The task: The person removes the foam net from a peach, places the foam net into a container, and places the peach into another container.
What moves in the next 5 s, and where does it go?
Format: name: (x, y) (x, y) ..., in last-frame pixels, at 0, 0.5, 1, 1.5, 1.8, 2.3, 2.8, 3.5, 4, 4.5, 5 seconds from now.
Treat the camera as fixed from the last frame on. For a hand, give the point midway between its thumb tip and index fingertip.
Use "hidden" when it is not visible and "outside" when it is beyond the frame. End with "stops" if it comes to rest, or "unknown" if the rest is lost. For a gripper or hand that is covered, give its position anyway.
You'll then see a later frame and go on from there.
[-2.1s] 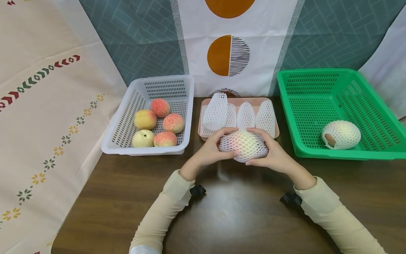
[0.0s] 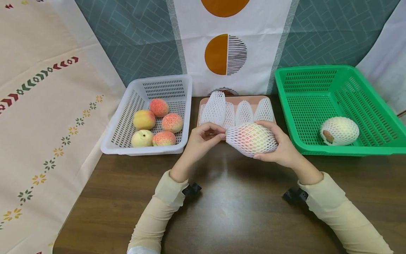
pink and yellow peach: (252, 139) (252, 139) (251, 139) (249, 140) (246, 141) (244, 140) (239, 140) (236, 141) (237, 143) (232, 140) (221, 139)
left hand: (222, 134) (225, 137) (228, 139) (231, 141) (232, 141) (231, 141) (231, 139) (228, 141) (230, 143) (227, 141) (219, 138)

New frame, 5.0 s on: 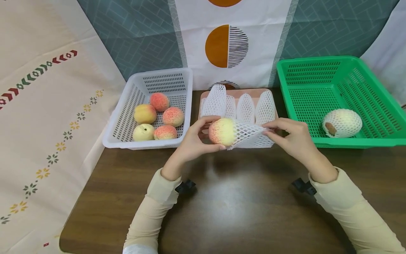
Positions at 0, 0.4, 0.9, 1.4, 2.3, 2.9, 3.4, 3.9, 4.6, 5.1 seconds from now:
pink and yellow peach: (223, 133) (211, 128) (184, 115) (157, 103) (147, 107) (149, 109) (154, 111) stops
white foam net: (250, 135) (252, 132) (253, 113) (249, 95) (240, 95) (237, 102) (237, 104) (235, 106) stops
left hand: (220, 132) (207, 128) (180, 115) (155, 102) (146, 105) (147, 107) (151, 110) stops
right hand: (263, 131) (267, 126) (267, 109) (261, 95) (248, 95) (245, 100) (245, 103) (242, 106) (241, 105) (239, 108)

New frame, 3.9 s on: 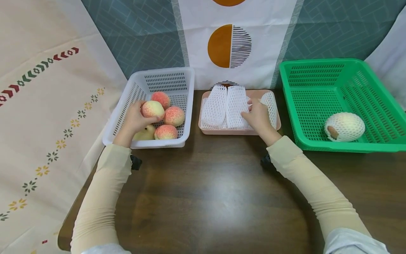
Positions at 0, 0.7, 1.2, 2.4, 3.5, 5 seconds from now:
left hand: (151, 110) (151, 112) (151, 111) (150, 101) (207, 95) (270, 113)
right hand: (244, 107) (243, 106) (240, 108) (249, 104) (310, 94) (350, 117)

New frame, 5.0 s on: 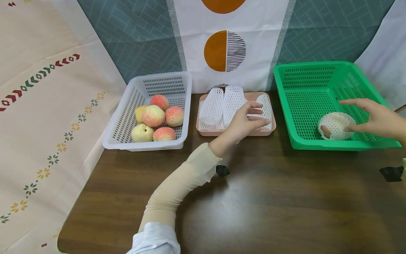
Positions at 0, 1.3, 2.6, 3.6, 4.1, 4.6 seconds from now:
pale yellow peach: (337, 126) (335, 125) (334, 126) (335, 125) (337, 123) (338, 118)
left hand: (264, 113) (288, 122) (288, 122) (286, 121) stops
right hand: (341, 116) (336, 123) (334, 125) (334, 122) (336, 120) (339, 114)

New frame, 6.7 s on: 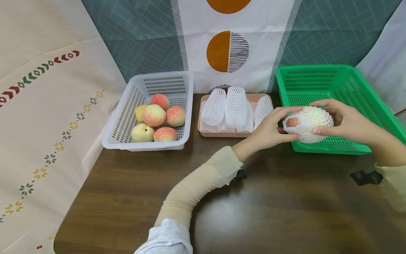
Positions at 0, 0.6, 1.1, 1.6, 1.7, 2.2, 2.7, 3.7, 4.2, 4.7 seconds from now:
pale yellow peach: (310, 124) (291, 127) (275, 136) (261, 142) (260, 143) (258, 146) (260, 148) (266, 142) (267, 142) (262, 142)
white foam net: (310, 125) (290, 127) (275, 136) (261, 142) (260, 144) (258, 147) (260, 148) (265, 142) stops
left hand: (300, 123) (278, 127) (263, 136) (249, 141) (248, 142) (247, 144) (248, 145) (240, 138) (244, 140) (244, 140)
right hand: (311, 118) (299, 126) (283, 136) (266, 143) (264, 144) (260, 147) (264, 149) (269, 142) stops

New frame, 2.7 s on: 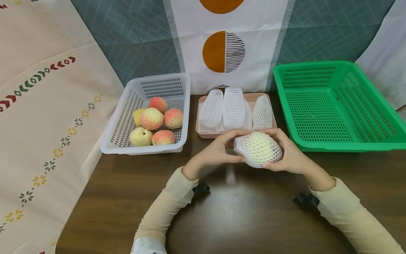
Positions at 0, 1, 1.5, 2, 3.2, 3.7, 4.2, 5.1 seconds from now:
pale yellow peach: (258, 148) (264, 142) (265, 142) (260, 143) (252, 143) (250, 146) (246, 147) (243, 147)
white foam net: (258, 149) (263, 142) (263, 143) (260, 143) (256, 144) (256, 146) (256, 148) (251, 149)
left hand: (246, 146) (237, 139) (242, 141) (241, 141) (237, 142) (237, 142) (238, 145) (236, 146)
right hand: (262, 149) (267, 142) (267, 141) (266, 142) (264, 147) (263, 147) (262, 148) (260, 152)

